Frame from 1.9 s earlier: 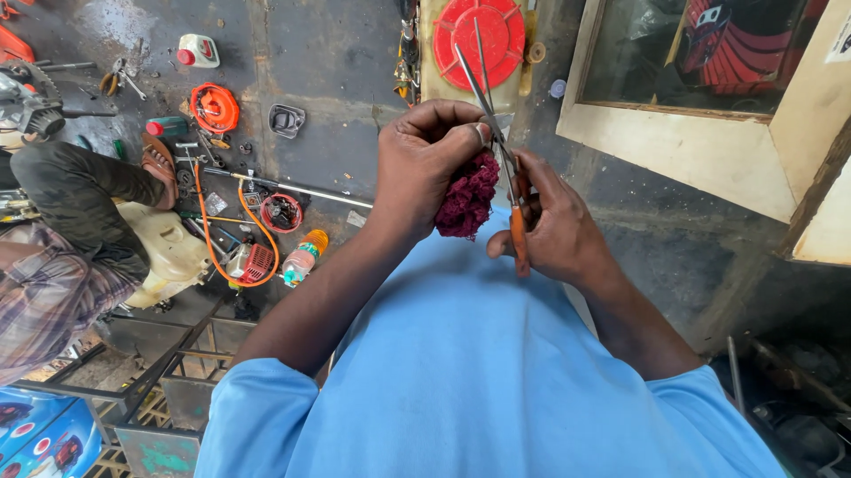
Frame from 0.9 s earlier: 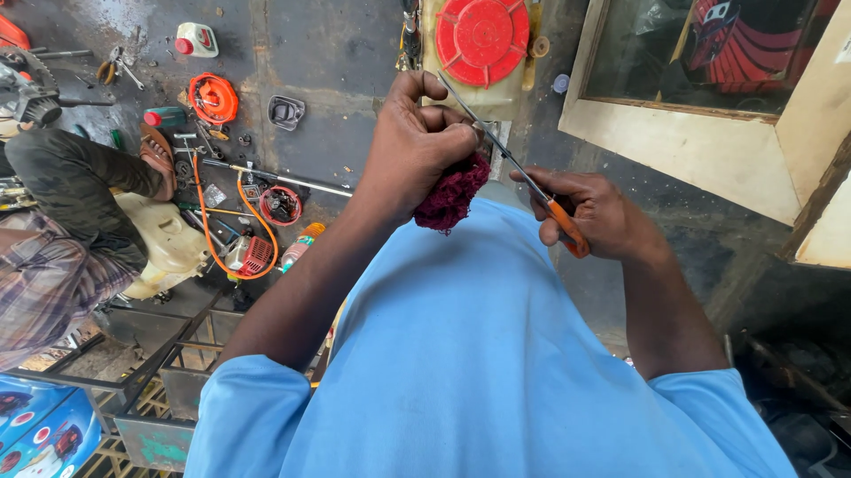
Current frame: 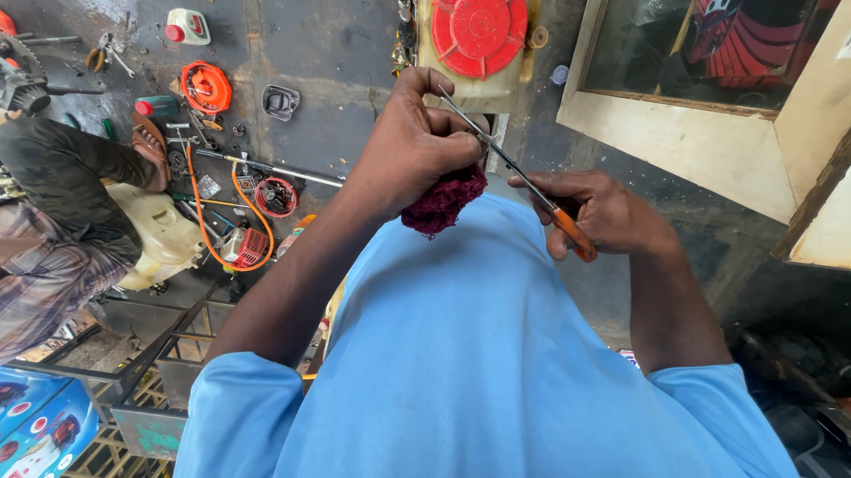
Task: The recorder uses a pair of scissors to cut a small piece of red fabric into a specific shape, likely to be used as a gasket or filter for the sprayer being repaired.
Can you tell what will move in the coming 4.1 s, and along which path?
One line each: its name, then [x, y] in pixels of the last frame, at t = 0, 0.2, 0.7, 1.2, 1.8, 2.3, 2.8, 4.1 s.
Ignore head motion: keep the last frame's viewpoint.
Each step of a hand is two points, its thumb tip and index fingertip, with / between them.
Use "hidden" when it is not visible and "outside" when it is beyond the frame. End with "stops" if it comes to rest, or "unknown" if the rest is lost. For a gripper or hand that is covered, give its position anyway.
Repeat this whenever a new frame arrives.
orange-handled scissors: [515, 169] [515, 171] [513, 179] [512, 180] [514, 183] [513, 181] [512, 184] [681, 197]
maroon cloth rag: [443, 200] [441, 202] [437, 203] [437, 204] [436, 206] [431, 208] [425, 207] [473, 228]
left hand: [471, 144]/[448, 91] [472, 147]/[447, 92] [470, 149]/[442, 90] [473, 151]/[444, 93] [472, 154]/[449, 92] [471, 155]/[447, 90] [467, 154]/[447, 86] [498, 169]/[502, 160]
right hand: [540, 258]/[514, 179] [543, 261]/[516, 185] [536, 268]/[517, 211] [540, 269]/[519, 216] [543, 265]/[514, 209] [540, 257]/[524, 214] [541, 265]/[514, 205] [526, 169]/[578, 147]

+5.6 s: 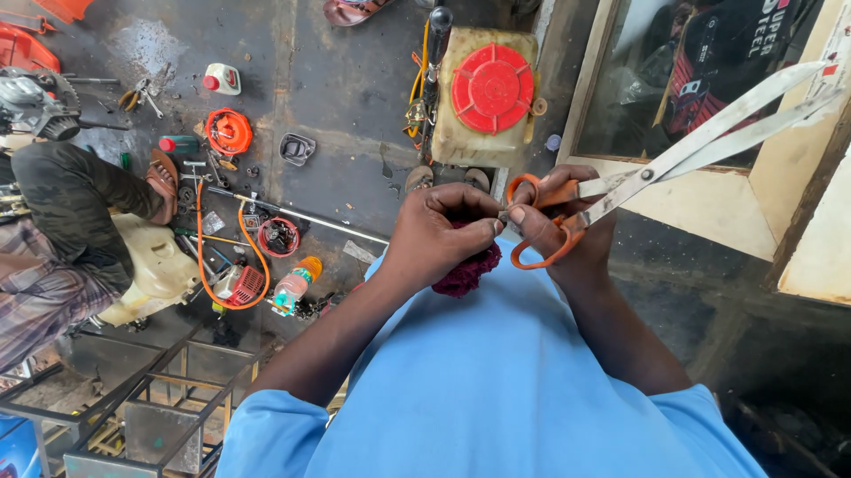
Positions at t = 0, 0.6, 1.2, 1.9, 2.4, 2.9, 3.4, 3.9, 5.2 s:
orange-handled scissors: [648, 175] [593, 186] [536, 232] [525, 219] [520, 217] [518, 215] stops
maroon cloth rag: [467, 268] [445, 246] [467, 233] [474, 228] [472, 229] [470, 231] [471, 235] [473, 238] [465, 238]
small whitish fabric piece: [504, 216] [470, 183] [494, 161] [498, 166] [495, 170] [489, 165] [491, 168] [494, 170] [486, 173]
left hand: [494, 226]/[499, 216] [463, 193]/[465, 181] [484, 172]/[457, 148] [489, 172]/[465, 143] [488, 173]/[468, 143] [487, 172]/[486, 163] [486, 175]/[489, 168] [489, 177]/[492, 170] [484, 177]/[486, 182]
right hand: [519, 213]/[546, 185] [560, 254]/[540, 217] [542, 314]/[511, 249] [523, 296]/[502, 242] [507, 288]/[500, 235] [505, 285]/[503, 236] [518, 266]/[507, 241] [502, 278]/[513, 245] [500, 269]/[510, 236]

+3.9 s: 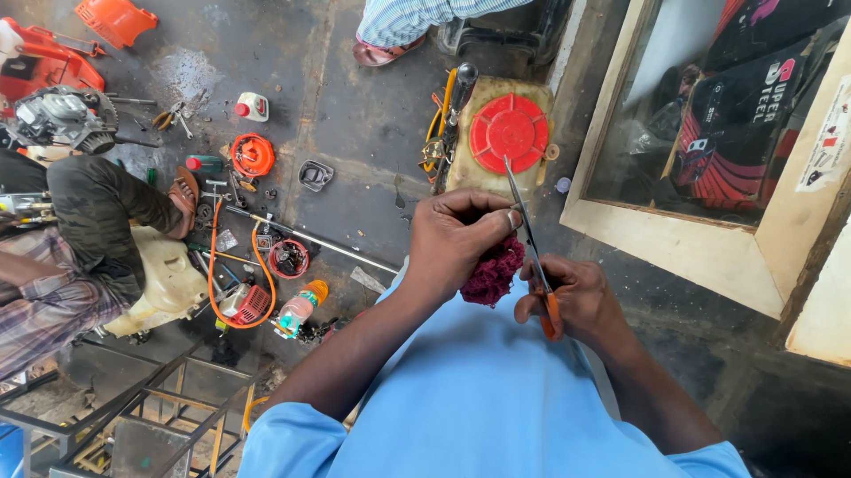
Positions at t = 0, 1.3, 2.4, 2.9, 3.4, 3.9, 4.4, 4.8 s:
maroon cloth rag: [492, 271] [485, 271] [474, 254] [475, 258] stops
small whitish fabric piece: [516, 210] [509, 211] [490, 184] [492, 191] [492, 193] [492, 194] [493, 197] [494, 201]
left hand: [511, 215]/[514, 210] [507, 215]/[507, 220] [484, 194]/[488, 197] [488, 199]/[491, 202] [487, 200]/[489, 204] [488, 202]/[489, 208] [489, 204]/[490, 210] [492, 207]/[491, 215]
right hand: [514, 312]/[527, 281] [514, 304]/[524, 272] [540, 323]/[530, 283] [534, 315]/[530, 278] [533, 306]/[532, 280] [537, 302]/[533, 280] [527, 321]/[532, 283] [528, 326]/[528, 282]

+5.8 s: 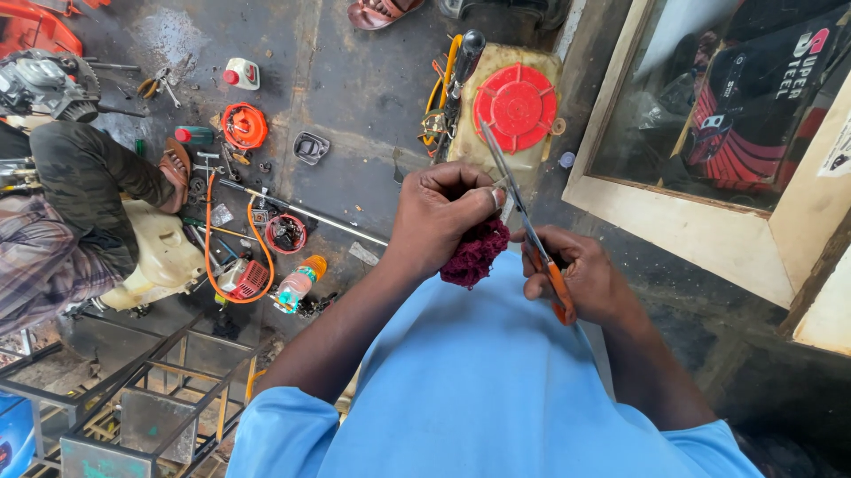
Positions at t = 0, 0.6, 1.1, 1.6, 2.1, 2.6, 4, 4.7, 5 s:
orange-handled scissors: [525, 223] [651, 183] [696, 211] [670, 228] [574, 218] [533, 246] [523, 242] [519, 241] [516, 241]
maroon cloth rag: [475, 254] [467, 278] [482, 274] [497, 279] [483, 258] [488, 256] [478, 256] stops
small whitish fabric piece: [501, 187] [520, 239] [523, 228] [519, 221] [496, 202] [499, 199] [491, 201] stops
left hand: [497, 194]/[496, 199] [513, 243]/[505, 245] [513, 237]/[514, 221] [510, 229]/[512, 221] [482, 209]/[481, 201] stops
right hand: [519, 300]/[516, 242] [542, 233]/[564, 197] [548, 225]/[578, 195] [533, 229]/[569, 201] [554, 275]/[549, 245] [549, 335]/[547, 285] [517, 320]/[520, 266] [509, 315]/[525, 279] [506, 316]/[523, 277]

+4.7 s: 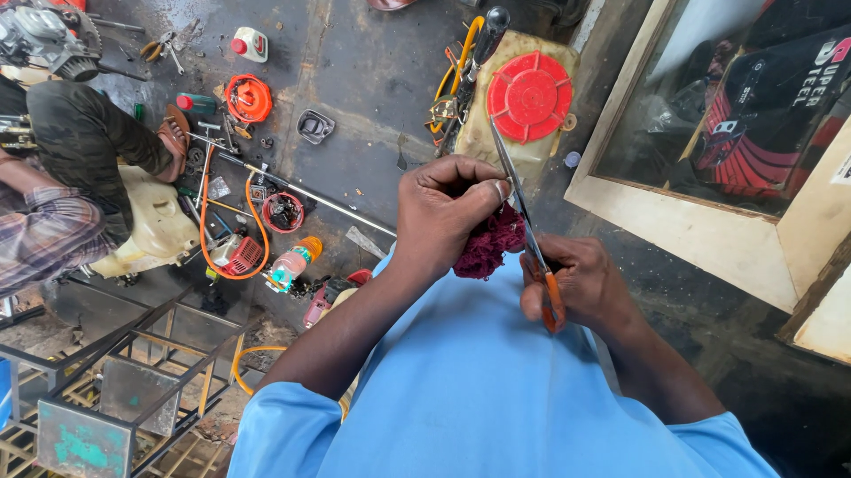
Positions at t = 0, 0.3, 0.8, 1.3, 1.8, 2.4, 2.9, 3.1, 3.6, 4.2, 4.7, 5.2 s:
orange-handled scissors: [529, 231] [528, 229] [525, 226] [607, 189] [665, 195] [702, 207] [696, 200] [694, 204] [589, 283] [587, 279] [577, 276] [566, 270]
maroon cloth rag: [489, 243] [489, 245] [484, 247] [488, 256] [492, 270] [495, 270] [518, 256] [511, 240] [514, 237] [504, 222] [519, 245] [521, 253]
small whitish fabric piece: [507, 187] [506, 188] [505, 190] [517, 202] [528, 225] [534, 225] [536, 218] [515, 194] [522, 191] [519, 181] [525, 188] hidden
left hand: [501, 187]/[503, 183] [500, 188]/[505, 185] [498, 189]/[502, 185] [509, 201]/[511, 200] [525, 225]/[526, 205] [516, 221]/[521, 191] [539, 223]/[544, 206] [519, 199]/[528, 193] [522, 195]/[529, 189] [502, 187]/[479, 162] [518, 212]/[503, 165] [521, 220]/[501, 177]
right hand: [513, 304]/[532, 269] [513, 303]/[530, 267] [514, 306]/[532, 263] [555, 248]/[546, 216] [547, 225]/[563, 186] [551, 228]/[577, 194] [552, 219]/[576, 190] [589, 232]/[592, 200] [637, 381]/[555, 307] [645, 364]/[557, 317] [624, 360]/[546, 312] [600, 358]/[539, 303]

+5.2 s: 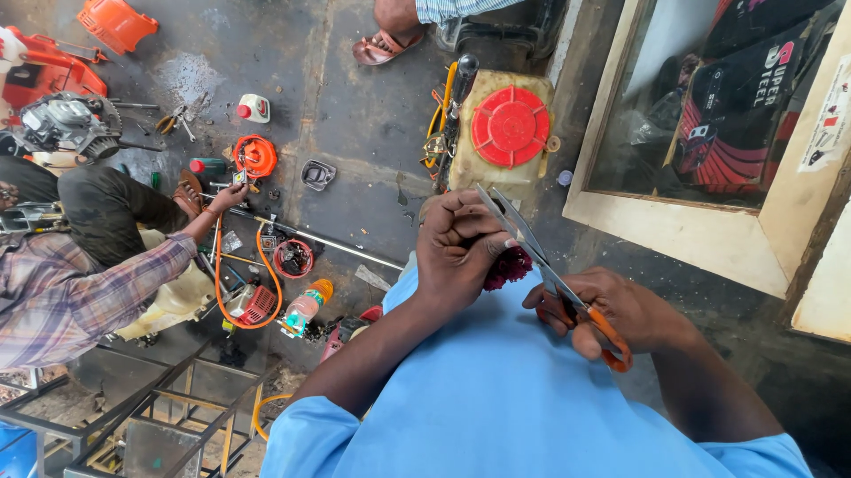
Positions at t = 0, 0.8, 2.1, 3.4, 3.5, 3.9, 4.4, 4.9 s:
orange-handled scissors: [551, 276] [543, 271] [686, 218] [567, 253] [569, 254] [573, 246] [571, 251] [565, 254]
maroon cloth rag: [508, 266] [507, 266] [511, 262] [527, 266] [530, 266] [537, 267] [534, 273] [528, 279]
small whitish fabric piece: hidden hidden [534, 241] [552, 194] [557, 195] [563, 203] [556, 211] [548, 216]
left hand: [504, 235]/[480, 198] [503, 236]/[476, 215] [522, 243]/[515, 224] [539, 199]/[544, 200] [544, 201]/[547, 200] [552, 204]/[551, 200] [550, 213]/[552, 212] [544, 219]/[544, 227]
right hand: [590, 354]/[533, 312] [546, 338]/[526, 304] [548, 251]/[563, 214] [552, 331]/[558, 284] [550, 331]/[560, 283] [547, 321]/[555, 274] [552, 326]/[565, 290] [552, 330]/[563, 286]

